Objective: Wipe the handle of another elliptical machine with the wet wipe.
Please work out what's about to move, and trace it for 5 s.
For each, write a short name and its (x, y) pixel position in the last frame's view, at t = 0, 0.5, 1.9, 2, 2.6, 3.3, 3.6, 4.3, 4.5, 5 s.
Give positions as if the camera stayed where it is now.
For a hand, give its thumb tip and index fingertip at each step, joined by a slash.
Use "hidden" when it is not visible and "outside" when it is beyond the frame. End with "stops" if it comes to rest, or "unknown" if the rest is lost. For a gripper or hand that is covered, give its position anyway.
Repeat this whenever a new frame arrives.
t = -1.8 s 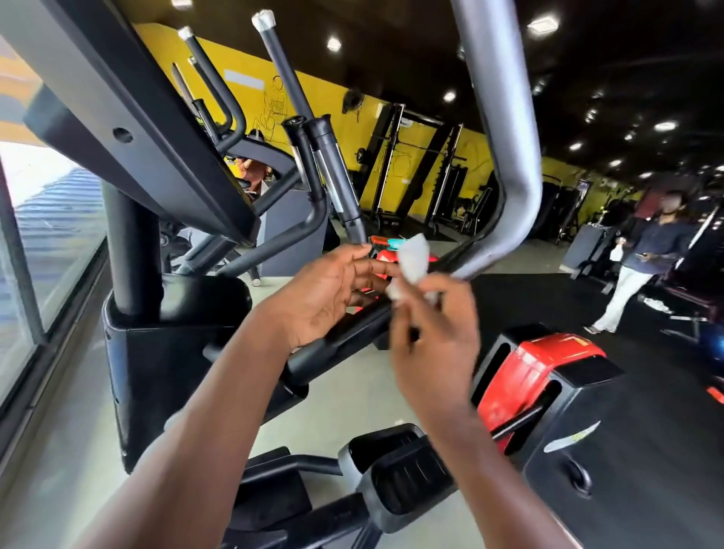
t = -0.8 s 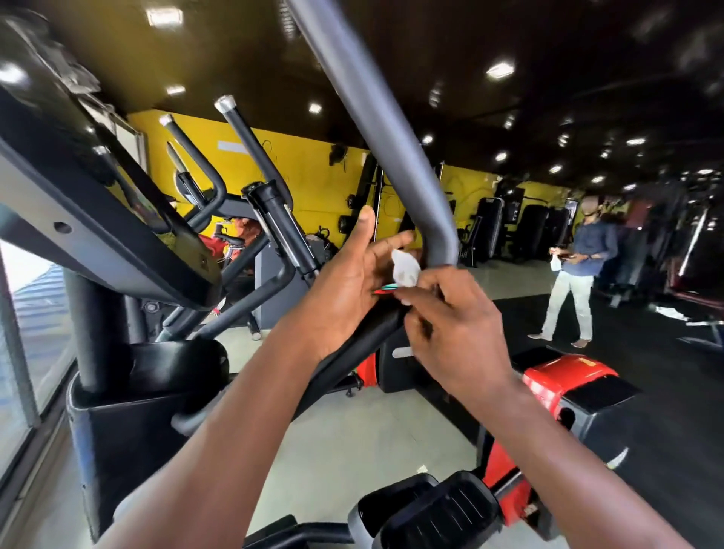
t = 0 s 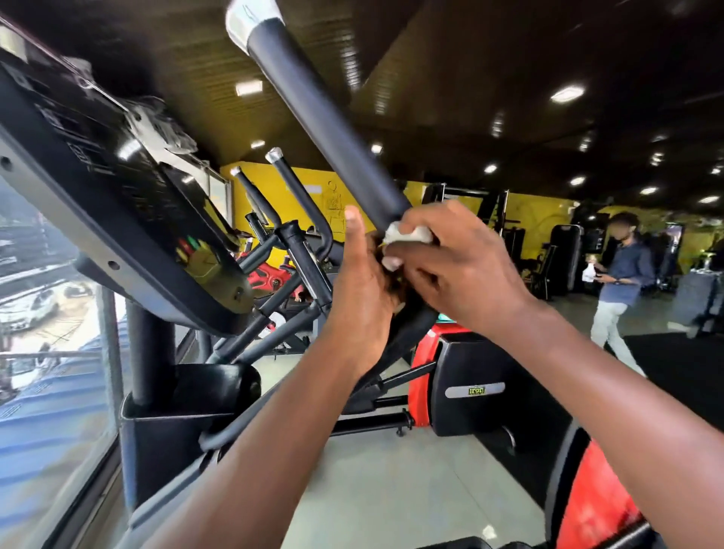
white wet wipe: (405, 235) (385, 202) (323, 109) (345, 160) (291, 78) (268, 58) (308, 107) (401, 224) (414, 236) (410, 359)
left hand: (356, 213)/(423, 226) (343, 170)/(413, 182) (275, 75)/(324, 86) (270, 69)/(312, 78) outside/(301, 44) outside/(352, 40) (339, 24)/(323, 57) (365, 143)/(348, 131) (378, 195)/(350, 149) (391, 304)/(399, 340)
right hand: (406, 243)/(397, 245) (405, 198)/(380, 193) (340, 121)/(331, 102) (359, 178)/(348, 165) (300, 64)/(273, 61) (286, 19)/(254, 16) (317, 82)/(293, 83) (408, 208)/(386, 211) (425, 230)/(408, 223) (420, 341)/(406, 330)

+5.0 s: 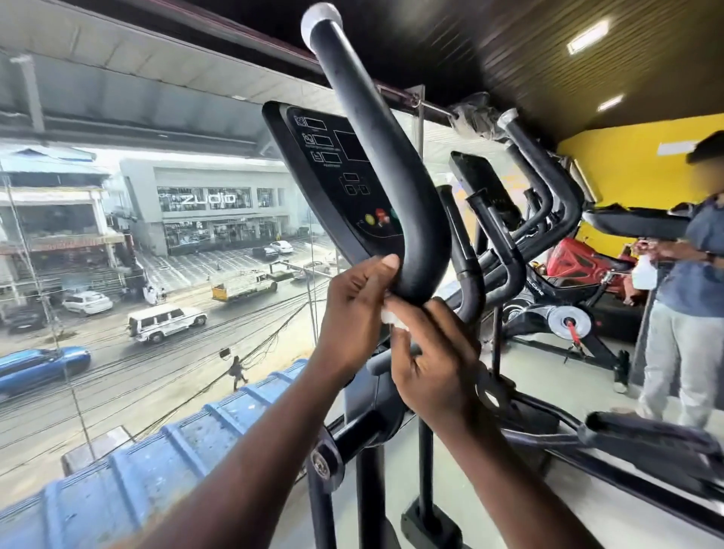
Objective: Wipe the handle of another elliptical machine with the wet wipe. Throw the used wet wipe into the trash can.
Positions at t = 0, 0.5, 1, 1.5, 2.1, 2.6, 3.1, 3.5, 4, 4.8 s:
white wet wipe: (391, 318) (358, 331) (330, 362) (324, 380) (492, 461) outside hidden hidden hidden hidden
left hand: (394, 259)/(396, 298) (359, 304)/(354, 340) (326, 359)/(339, 366) (323, 387)/(321, 381) (499, 471)/(493, 477) outside unknown
right hand: (420, 306)/(397, 287) (382, 332)/(366, 314) (351, 362)/(335, 343) (341, 390)/(327, 370) (505, 471)/(494, 480) outside unknown

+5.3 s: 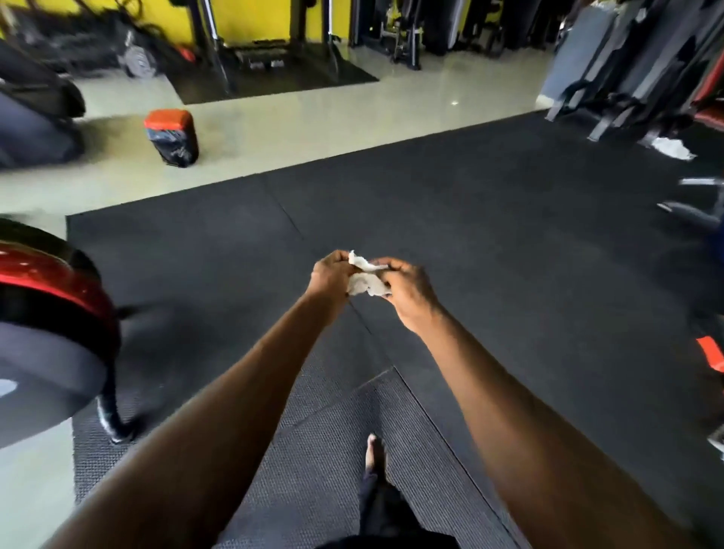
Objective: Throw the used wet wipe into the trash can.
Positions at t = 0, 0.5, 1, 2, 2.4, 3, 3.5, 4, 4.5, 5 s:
white wet wipe: (365, 275) (268, 136) (223, 75) (169, 21) (149, 16) (117, 27) (115, 39) (135, 72) (151, 93) hidden
left hand: (352, 264)/(357, 254) (256, 134)/(253, 118) (217, 74)/(217, 68) (167, 23)/(163, 14) (145, 12)/(140, 8) (112, 25)/(109, 22) (110, 39)/(108, 36) (132, 71)/(132, 72) (144, 88)/(144, 91) (151, 90)/(151, 93)
right hand: (373, 277)/(363, 264) (261, 125)/(267, 124) (220, 69)/(220, 69) (166, 18)/(167, 16) (146, 12)/(148, 12) (121, 28)/(120, 25) (118, 40)/(117, 37) (139, 73)/(138, 69) (152, 91)/(153, 94) (157, 96)/(160, 101)

